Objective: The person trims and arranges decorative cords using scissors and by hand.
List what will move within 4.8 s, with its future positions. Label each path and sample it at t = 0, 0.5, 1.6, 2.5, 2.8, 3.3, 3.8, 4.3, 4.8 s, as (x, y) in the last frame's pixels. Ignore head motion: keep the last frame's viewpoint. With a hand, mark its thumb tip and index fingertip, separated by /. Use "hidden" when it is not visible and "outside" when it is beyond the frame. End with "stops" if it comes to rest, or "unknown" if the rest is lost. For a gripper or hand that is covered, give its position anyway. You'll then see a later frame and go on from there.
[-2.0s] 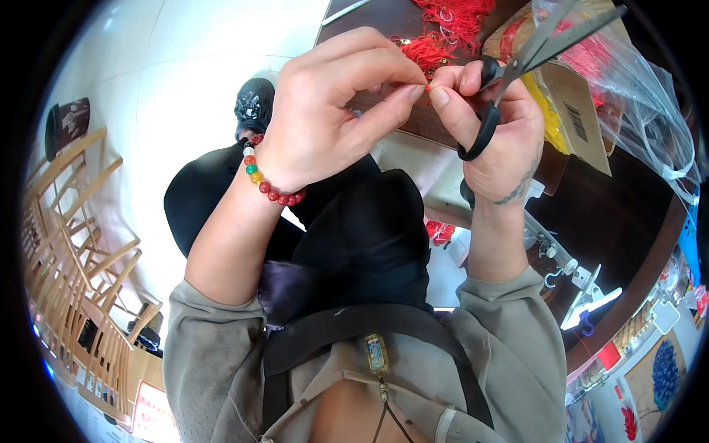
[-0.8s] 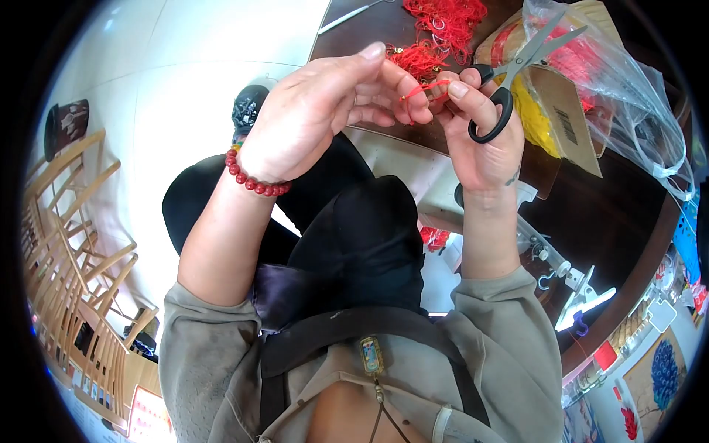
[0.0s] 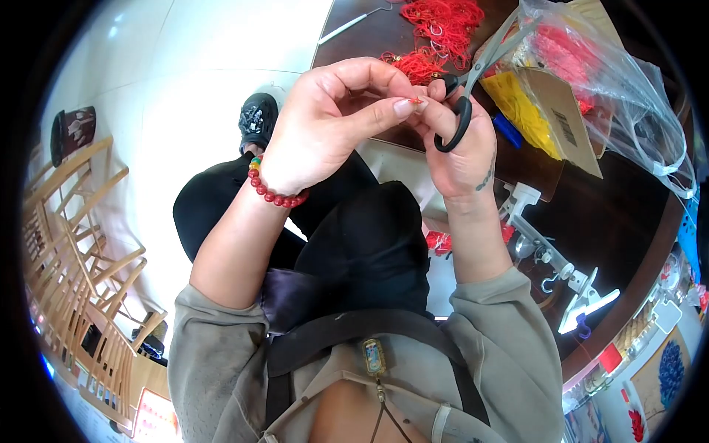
black-handled scissors: (473, 74) (480, 97) (498, 106) (449, 109) (475, 95) (472, 79) (460, 97) (437, 114) (434, 115)
red decorative cord with gold bead: (417, 101) (402, 100) (416, 111) (385, 110) (391, 112) (423, 116) (395, 115) (390, 122) (391, 123)
left hand: (404, 106)/(410, 98) (401, 100)/(402, 93) (404, 110)/(407, 109) (390, 71)/(405, 73) (385, 83)/(403, 85) (403, 119)/(418, 104) (394, 91)/(408, 88) (389, 100)/(406, 94) (384, 104)/(403, 90)
right hand: (420, 103)/(435, 93) (414, 109)/(440, 100) (429, 110)/(453, 104) (384, 131)/(412, 103) (410, 125)/(430, 113) (438, 113)/(437, 106) (412, 131)/(433, 126) (418, 141)/(458, 133) (414, 145)/(455, 141)

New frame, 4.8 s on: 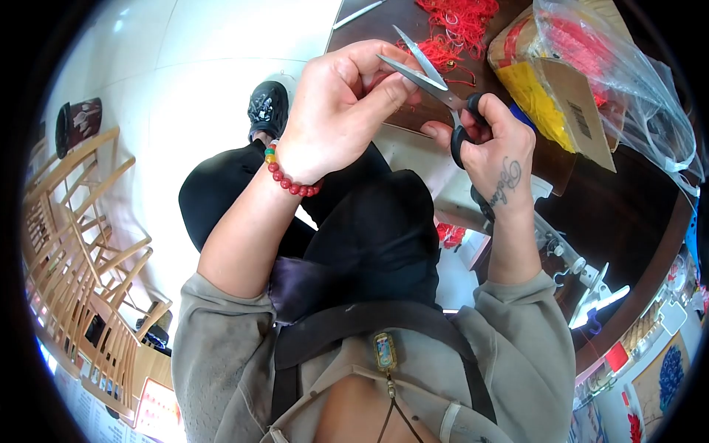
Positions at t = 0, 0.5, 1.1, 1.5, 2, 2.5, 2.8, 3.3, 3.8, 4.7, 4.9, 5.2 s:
black-handled scissors: (451, 100) (455, 95) (475, 81) (501, 71) (503, 63) (499, 72) (503, 71) (493, 80) (500, 71) (444, 98) stops
red decorative cord with gold bead: (410, 104) (408, 104) (394, 94) (436, 85) (442, 96) (436, 93) (421, 98) (417, 99) (412, 97) (411, 103) stops
left hand: (403, 84)/(422, 72) (409, 78)/(420, 75) (369, 38)/(397, 40) (412, 98)/(428, 74) (420, 100)/(435, 87) (420, 89)/(434, 87) (414, 79)/(428, 78) (416, 71)/(428, 81) (412, 69)/(423, 82) (410, 72)/(422, 75) (415, 74)/(423, 78) (416, 76)/(423, 74)
right hand: (430, 130)/(472, 127) (432, 124)/(469, 124) (413, 106)/(436, 94) (449, 91)/(457, 91) (461, 93)/(451, 86) (450, 100)/(442, 81) (449, 98)/(442, 81) (438, 93)/(442, 81) (442, 89)/(443, 71) (413, 128)/(451, 114) stops

